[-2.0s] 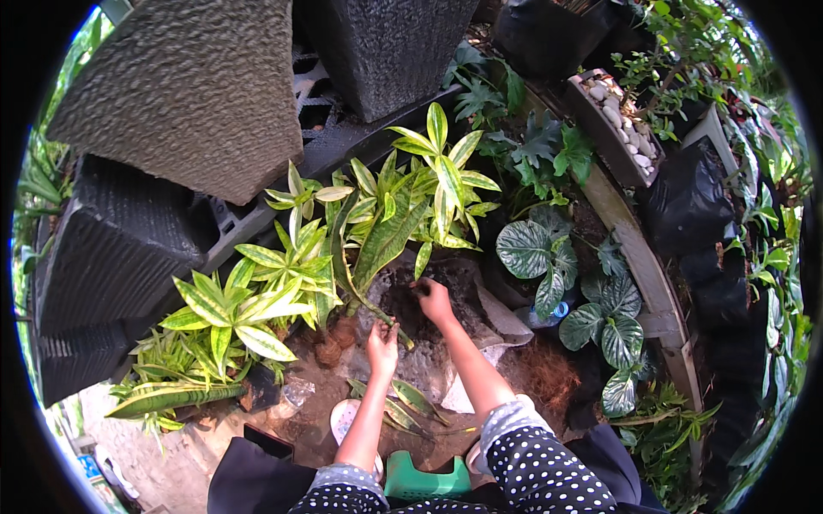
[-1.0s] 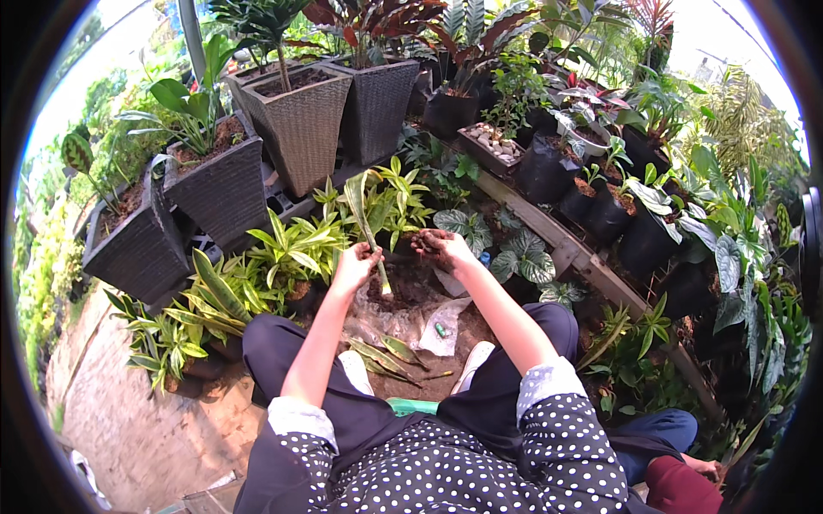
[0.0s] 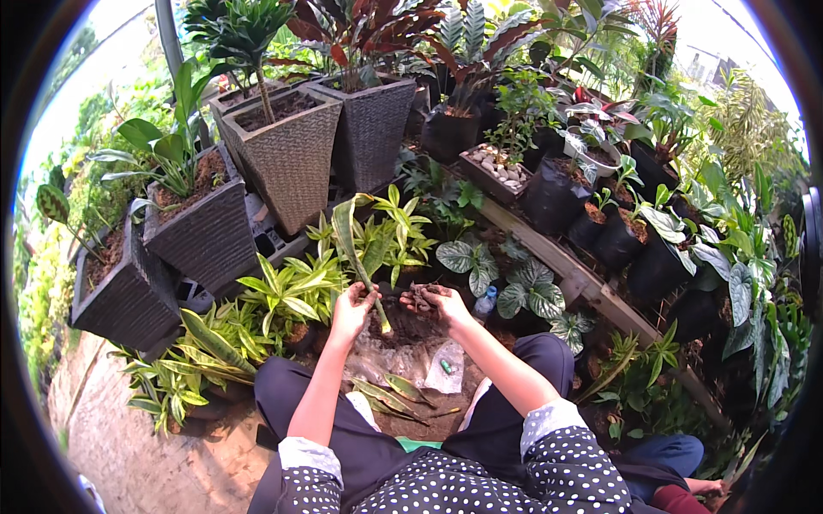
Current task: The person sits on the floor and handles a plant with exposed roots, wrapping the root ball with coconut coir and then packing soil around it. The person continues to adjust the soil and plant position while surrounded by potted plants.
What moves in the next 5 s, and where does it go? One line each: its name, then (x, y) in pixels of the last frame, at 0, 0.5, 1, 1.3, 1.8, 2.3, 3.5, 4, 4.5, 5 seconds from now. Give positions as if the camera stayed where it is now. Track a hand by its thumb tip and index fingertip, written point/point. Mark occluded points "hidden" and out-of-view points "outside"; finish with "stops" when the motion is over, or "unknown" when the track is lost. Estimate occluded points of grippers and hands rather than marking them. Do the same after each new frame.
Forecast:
snake plant leaf cutting: (356, 263) (358, 263) (359, 263) (358, 263) (359, 260) (364, 253) (367, 256) (363, 254) (366, 252) (373, 251)
clump of dark wet soil: (420, 301) (416, 304) (416, 303) (421, 302) (421, 298) (423, 283) (424, 310) stops
left hand: (375, 293)/(374, 287) (378, 291)/(377, 285) (379, 291)/(376, 285) (378, 291)/(376, 285) (379, 286)/(378, 280) (385, 279)/(384, 273) (388, 271)/(387, 268) (388, 270)/(385, 265) (391, 270)/(389, 265) (397, 270)/(395, 266)
right hand: (423, 287)/(414, 286) (420, 288)/(408, 288) (420, 294)/(410, 285) (417, 297)/(413, 291) (417, 296)/(414, 285) (414, 292)/(419, 267) (429, 280)/(404, 285) (413, 291)/(403, 287) (415, 289)/(404, 289) (412, 292)/(402, 294)

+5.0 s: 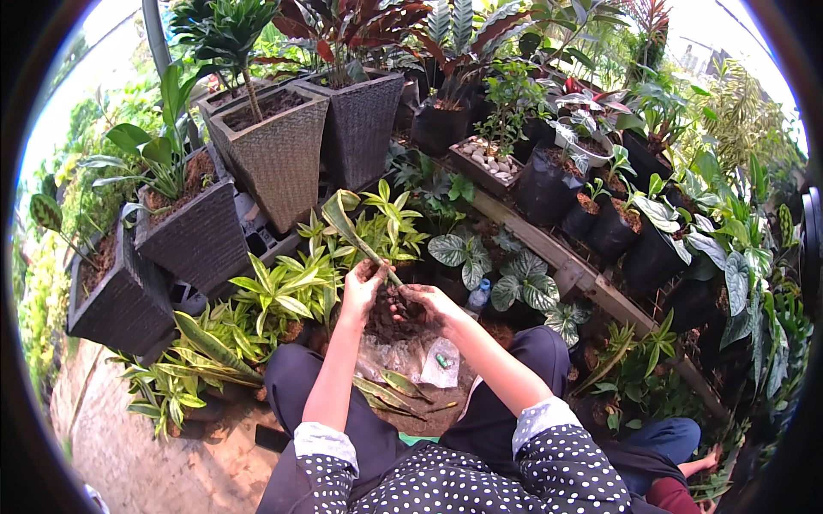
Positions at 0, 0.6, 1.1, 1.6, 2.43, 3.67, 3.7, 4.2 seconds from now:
snake plant leaf cutting: (363, 247) (366, 245) (365, 246) (365, 236) (354, 235) (370, 236) (370, 235) (387, 239)
clump of dark wet soil: (410, 306) (412, 302) (420, 301) (430, 265) (417, 267) (413, 291) (413, 289) (419, 313)
left hand: (387, 266)/(385, 262) (387, 264)/(387, 260) (382, 259)/(383, 254) (389, 255)/(390, 249) (385, 254)/(384, 247) (402, 263)/(401, 255) (401, 263)/(400, 255) (409, 271)/(412, 260)
right hand: (403, 287)/(392, 290) (392, 298)/(387, 297) (412, 277)/(394, 277) (422, 265)/(420, 259) (411, 271)/(410, 257) (415, 261)/(404, 287) (415, 262)/(404, 287) (419, 274)/(400, 297)

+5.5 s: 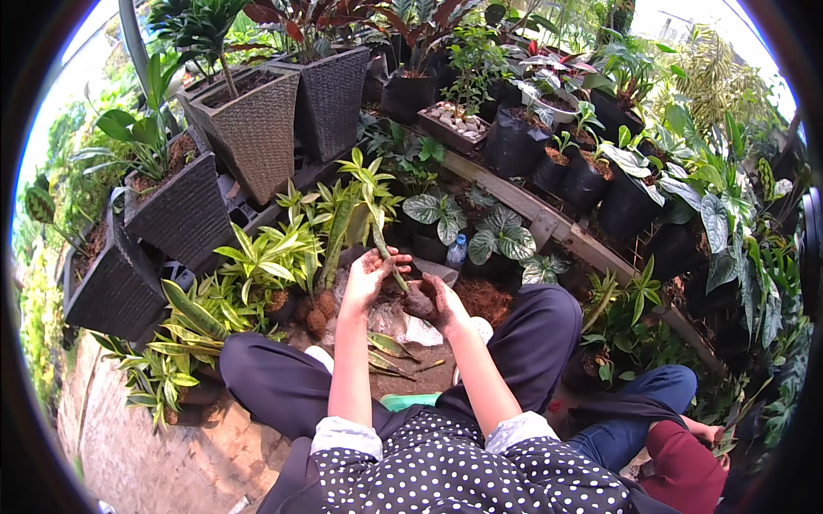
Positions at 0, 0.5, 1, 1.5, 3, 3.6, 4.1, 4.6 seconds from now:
snake plant leaf cutting: (378, 236) (382, 240) (364, 238) (365, 243) (363, 240) (355, 235) (344, 253) (345, 258)
clump of dark wet soil: (417, 302) (407, 300) (408, 303) (406, 306) (403, 306) (407, 302) (420, 279) (426, 277)
left hand: (395, 259)/(397, 252) (395, 262)/(396, 253) (378, 258)/(380, 250) (383, 261)/(386, 251) (385, 259)/(388, 251) (381, 253)/(383, 246) (359, 249)/(359, 247) (359, 253)/(359, 252)
right hand: (434, 273)/(414, 278) (408, 269)/(398, 298) (417, 273)/(400, 285) (402, 273)/(394, 297) (397, 267)/(400, 300) (404, 273)/(393, 287) (437, 270)/(417, 267) (414, 285)/(419, 271)

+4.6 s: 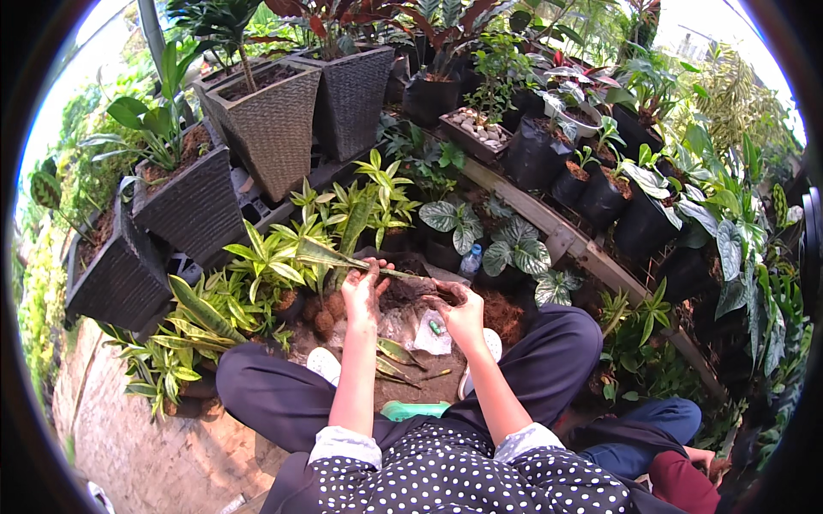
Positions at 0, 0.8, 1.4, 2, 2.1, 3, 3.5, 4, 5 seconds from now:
snake plant leaf cutting: (359, 265) (356, 268) (353, 269) (360, 251) (363, 250) (376, 237) (356, 282) (352, 280) (361, 262)
clump of dark wet soil: (440, 289) (441, 297) (438, 293) (425, 302) (421, 306) (395, 288) (377, 322) (372, 313) (378, 303)
left hand: (373, 261)/(373, 259) (374, 264)/(372, 264) (372, 265)/(369, 264) (388, 261)/(390, 260) (393, 266)/(395, 262) (385, 262)/(397, 260) (361, 299)/(375, 304) (365, 297)/(376, 310) (367, 278)/(379, 293)
right hand: (428, 297)/(434, 283) (427, 302)/(432, 290) (427, 299)/(431, 291) (438, 263)/(410, 289) (423, 267)/(404, 295) (412, 267)/(408, 271) (420, 291)/(423, 293) (403, 290)/(402, 275) (407, 268)/(411, 261)

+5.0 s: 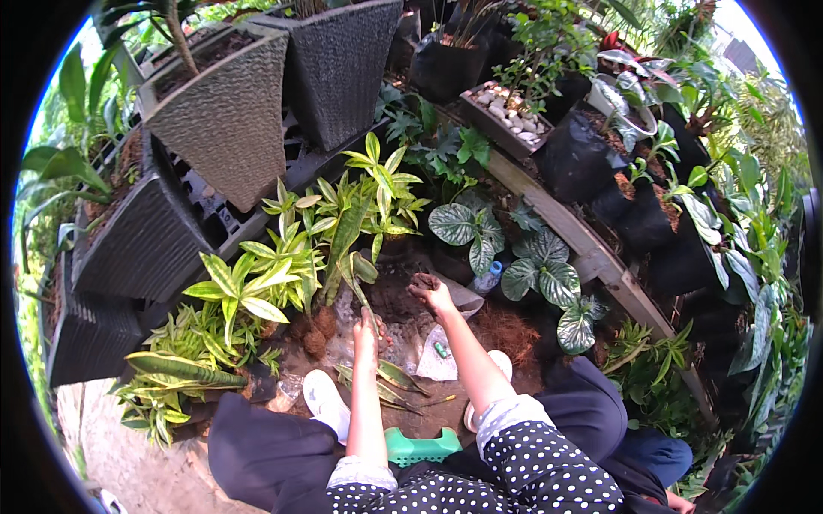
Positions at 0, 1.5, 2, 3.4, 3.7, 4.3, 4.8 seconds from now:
snake plant leaf cutting: (355, 285) (310, 309) (324, 307) (346, 294) (348, 291) (362, 326) (358, 344)
clump of dark wet soil: (377, 337) (329, 384) (345, 382) (364, 375) (365, 373) (390, 405) (386, 418)
clump of dark wet soil: (423, 283) (430, 280) (437, 296) (432, 302) (429, 308) (428, 375) (446, 388)
left hand: (363, 306)/(378, 323) (311, 327)/(330, 353) (324, 329)/(346, 354) (350, 321)/(368, 348) (349, 319)/(368, 345) (371, 360)/(389, 378) (368, 377)/(385, 392)
right hand: (411, 286)/(416, 273) (425, 268)/(424, 257) (434, 287)/(427, 283) (421, 313)/(419, 284) (420, 314)/(412, 294) (434, 353)/(421, 349) (445, 383)/(436, 369)

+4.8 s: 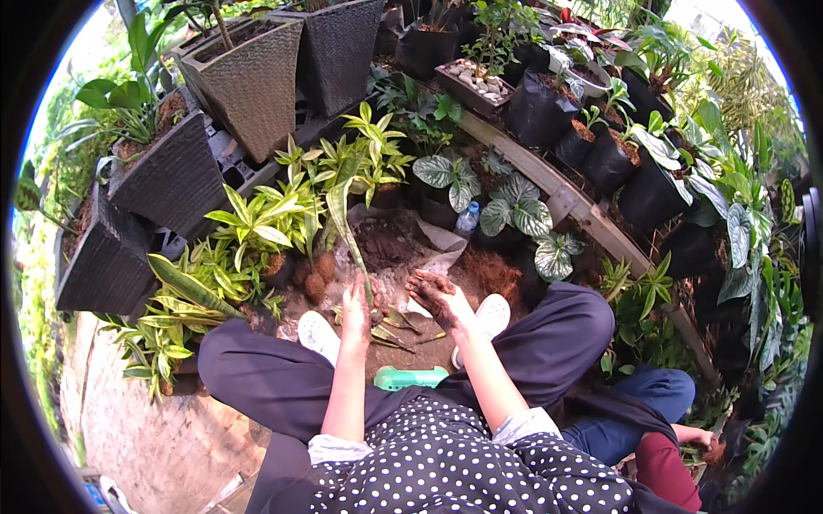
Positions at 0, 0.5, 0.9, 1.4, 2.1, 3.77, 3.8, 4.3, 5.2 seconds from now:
snake plant leaf cutting: (350, 240) (364, 256) (371, 250) (367, 246) (371, 243) (358, 242) (358, 242) (365, 238) (358, 240)
clump of dark wet soil: (428, 292) (432, 300) (435, 297) (433, 286) (436, 290) (422, 279) (422, 280) (421, 277) (423, 283)
left hand: (357, 270)/(372, 288) (368, 282)/(382, 301) (376, 278)/(387, 296) (371, 274)/(385, 291) (376, 272)/(390, 291) (363, 269)/(381, 285) (364, 269)/(382, 285) (370, 265)/(387, 283) (366, 271)/(381, 288)
right hand: (426, 283)/(419, 275) (426, 290)/(418, 288) (428, 287)/(422, 285) (427, 280)/(424, 276) (441, 276)/(430, 273) (419, 267)/(414, 263) stops

